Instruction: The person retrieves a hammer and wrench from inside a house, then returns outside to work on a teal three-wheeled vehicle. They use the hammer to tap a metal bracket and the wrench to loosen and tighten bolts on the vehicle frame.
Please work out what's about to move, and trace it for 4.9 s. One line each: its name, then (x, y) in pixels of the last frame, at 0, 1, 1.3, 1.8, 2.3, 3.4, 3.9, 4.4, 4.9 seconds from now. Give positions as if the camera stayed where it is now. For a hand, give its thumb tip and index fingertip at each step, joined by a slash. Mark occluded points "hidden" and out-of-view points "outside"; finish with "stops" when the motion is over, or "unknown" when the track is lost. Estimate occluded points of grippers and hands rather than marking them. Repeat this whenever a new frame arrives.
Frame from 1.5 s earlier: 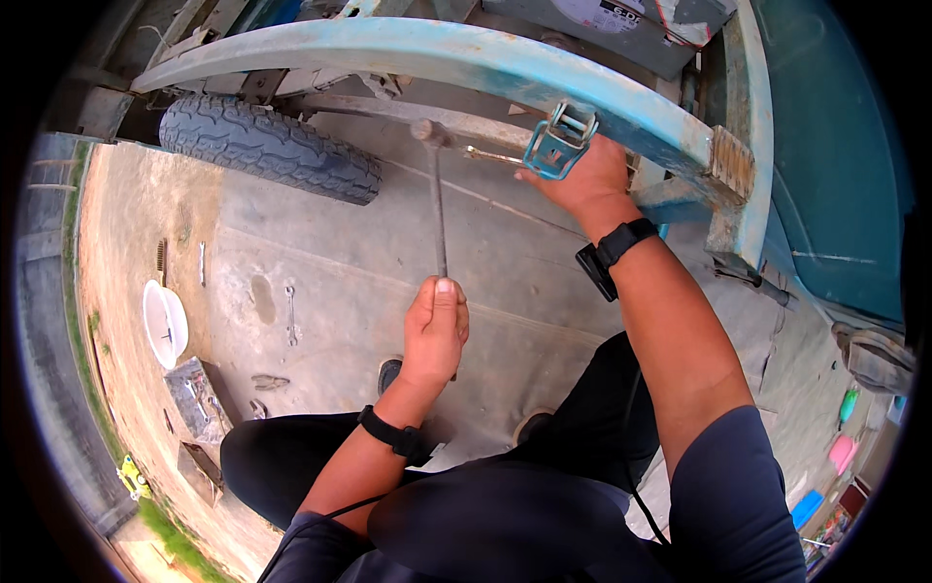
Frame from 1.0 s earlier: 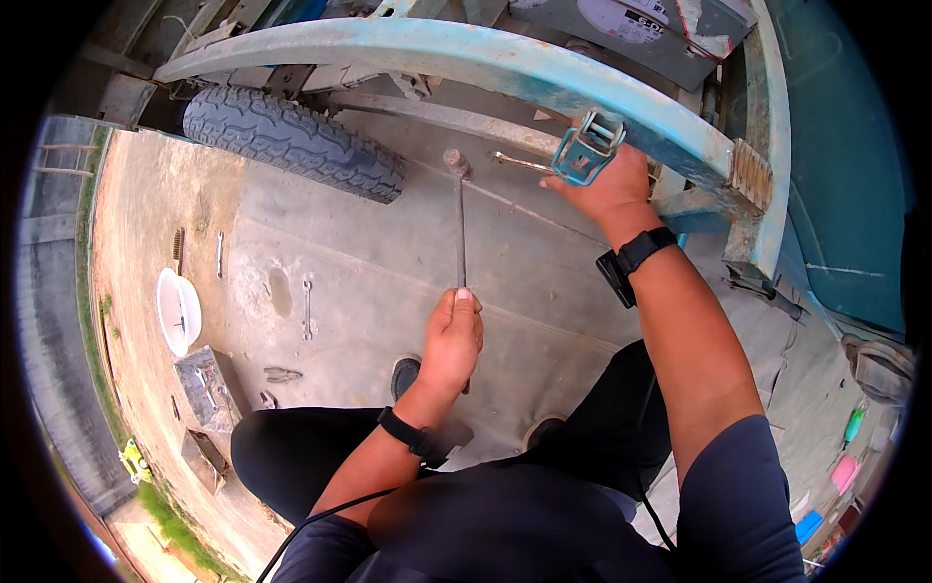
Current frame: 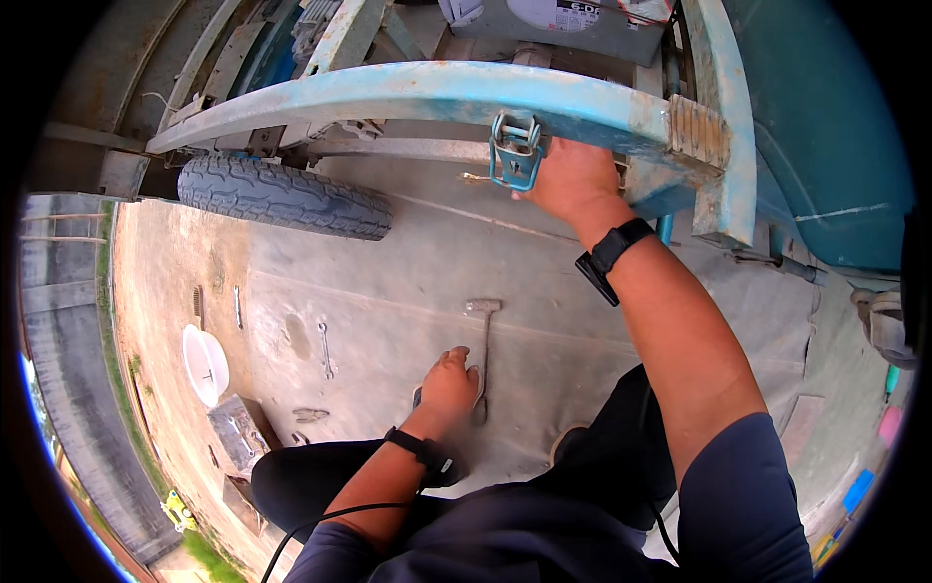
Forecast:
rusty combination wrench: (518, 184) (522, 181) (523, 184) (521, 190) (527, 206) (491, 281) (507, 202) (526, 187) (528, 179)
left hand: (473, 368)/(465, 350) (479, 176)/(475, 175) (481, 172)/(488, 172) (485, 179)/(488, 183) (489, 209)/(495, 211) (458, 329)/(461, 328) (492, 217)/(468, 207) (500, 200)/(476, 195) (492, 190)/(468, 182)
right hand: (516, 199)/(548, 131) (523, 195)/(548, 135) (517, 200)/(547, 134) (501, 182)/(549, 150) (507, 165)/(548, 148) (606, 317)/(586, 271) (619, 94)/(632, 56) (619, 96)/(637, 63) (627, 100)/(639, 68)

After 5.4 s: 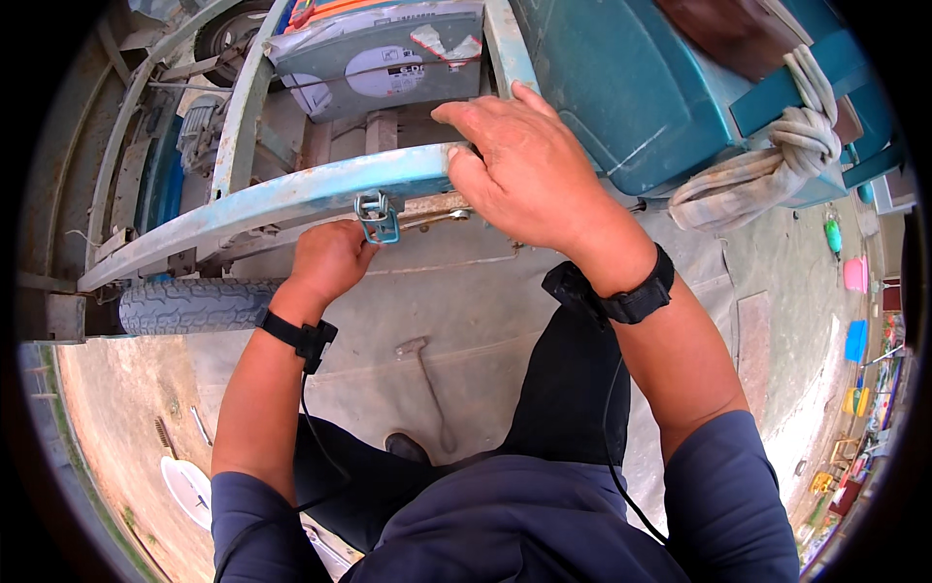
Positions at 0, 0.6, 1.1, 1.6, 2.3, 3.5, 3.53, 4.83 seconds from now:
rusty combination wrench: (408, 224) (414, 222) (416, 227) (415, 229) (419, 229) (419, 231) (421, 231) (430, 239)
left hand: (375, 247)/(358, 248) (386, 243)/(374, 240) (390, 246)/(379, 232) (390, 245)/(383, 224) (392, 239)/(377, 225) (416, 239)/(409, 236) (416, 239)/(409, 236) (422, 249)/(419, 248)

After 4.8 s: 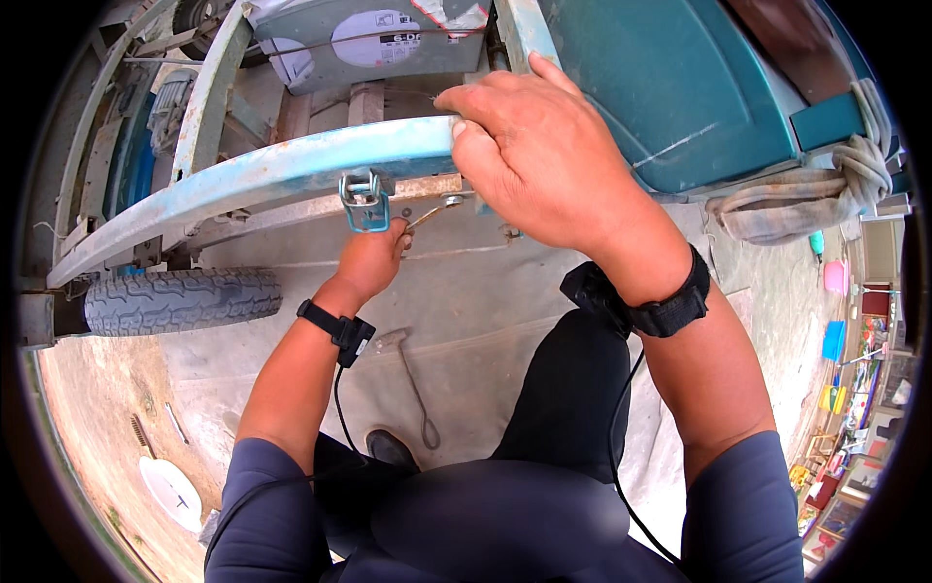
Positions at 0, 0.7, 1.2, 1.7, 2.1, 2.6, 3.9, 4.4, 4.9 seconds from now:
rusty combination wrench: (414, 224) (391, 227) (396, 217) (393, 218) (395, 215) (397, 213) (402, 225) (403, 214) (401, 213)
left hand: (404, 235)/(401, 234) (376, 246)/(373, 239) (370, 234)/(369, 229) (374, 234)/(370, 230) (375, 230)/(372, 226) (371, 228)/(373, 226) (400, 233)/(383, 237) (398, 228)/(386, 234) (393, 225)/(387, 222)

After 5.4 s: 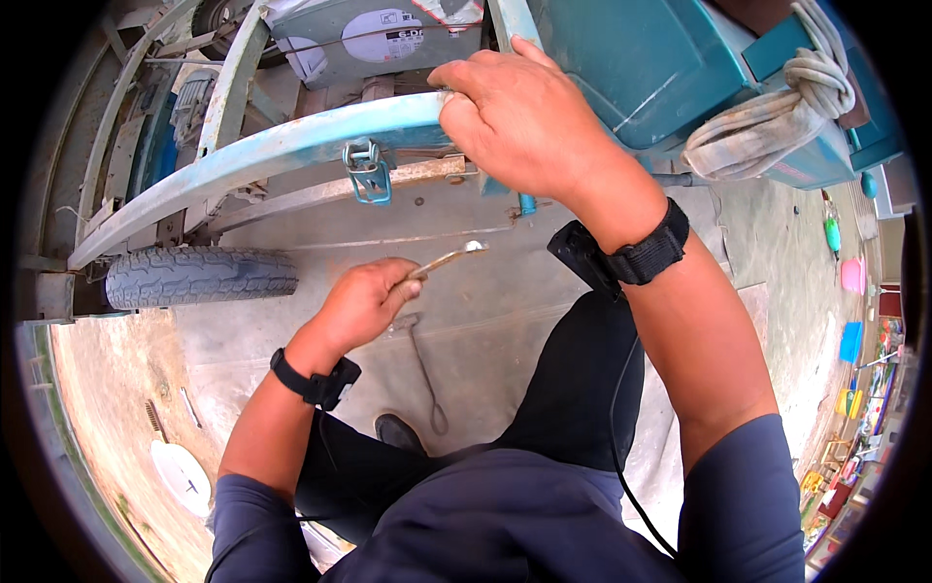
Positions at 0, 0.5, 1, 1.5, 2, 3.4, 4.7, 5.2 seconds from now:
rusty combination wrench: (424, 271) (367, 277) (332, 277) (335, 249) (310, 261) (344, 258) (398, 211) (404, 201)
left hand: (416, 284)/(419, 280) (378, 350)/(411, 327) (376, 334)/(405, 309) (358, 294)/(377, 275) (347, 308)/(384, 290) (369, 293)/(387, 274) (389, 230)/(377, 229) (396, 215)/(384, 211)
right hand: (460, 99)/(453, 85) (406, 189)/(384, 133) (316, 178)/(313, 111) (339, 131)/(338, 111) (301, 120)/(292, 129) (348, 157)/(359, 136) (456, 98)/(469, 79) (455, 103)/(466, 79)

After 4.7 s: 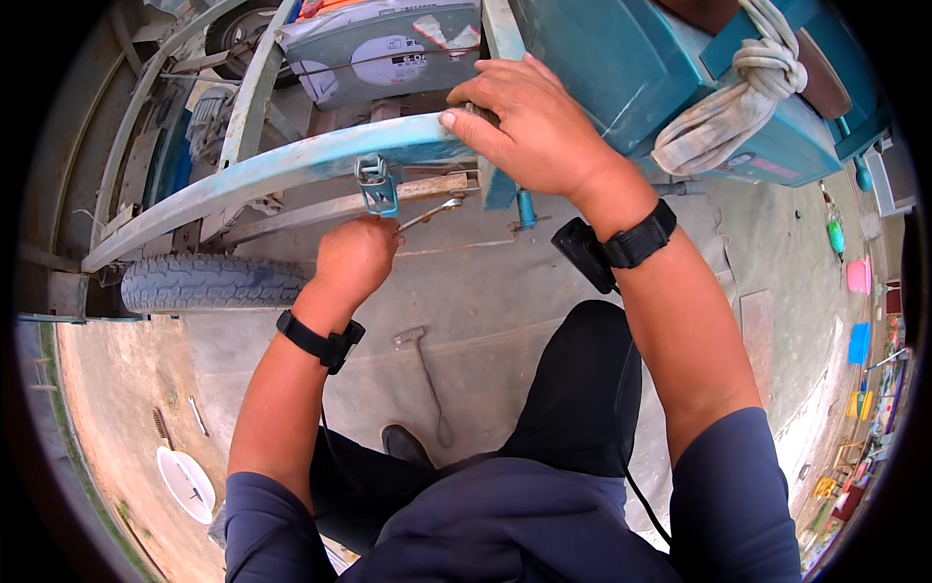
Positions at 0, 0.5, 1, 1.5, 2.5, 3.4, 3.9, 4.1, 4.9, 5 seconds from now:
rusty combination wrench: (405, 226) (410, 217) (408, 220) (408, 207) (409, 221) (421, 212) (427, 225) (426, 229) (421, 229) (419, 223)
left hand: (397, 244)/(385, 243) (403, 229)/(392, 227) (396, 229)/(384, 231) (397, 216)/(384, 217) (400, 231)/(384, 231) (393, 234)/(378, 232) (401, 244)/(391, 245) (412, 244)/(401, 249) (407, 244)/(409, 242) (407, 241)/(408, 239)
right hand: (454, 119)/(466, 102) (454, 124)/(464, 102) (454, 128)/(464, 106) (458, 126)/(468, 105) (459, 123)/(466, 98) (468, 126)/(475, 104) (473, 130)/(475, 107) (473, 129)/(474, 108) (460, 128)/(469, 110) (458, 127)/(469, 110)

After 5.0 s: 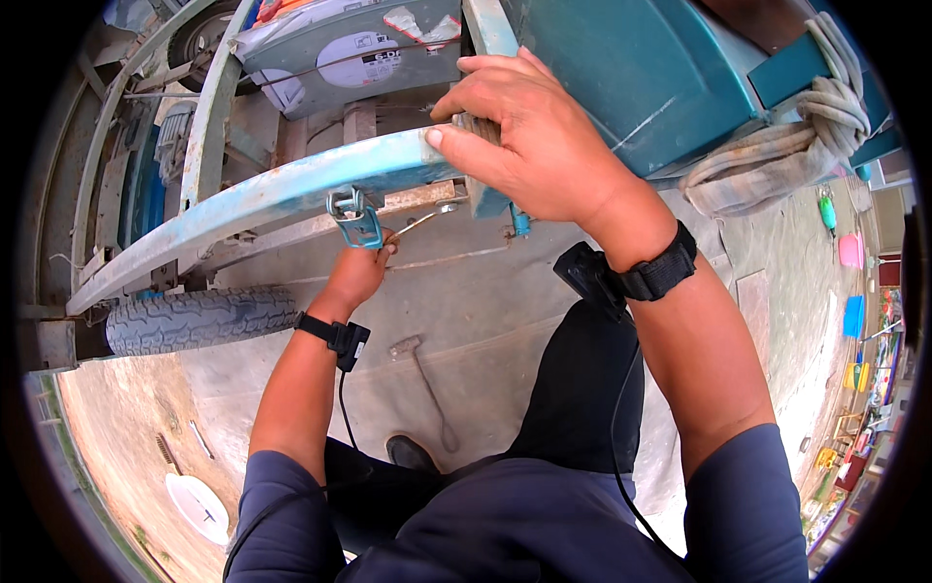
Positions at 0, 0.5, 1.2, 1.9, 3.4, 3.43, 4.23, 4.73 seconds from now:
left hand: (392, 252)/(393, 249) (383, 258)/(385, 250) (364, 262)/(355, 261) (353, 242)/(345, 243) (395, 256)/(385, 262) (397, 255)/(387, 260) (388, 258)/(390, 253) (366, 263)/(357, 255)

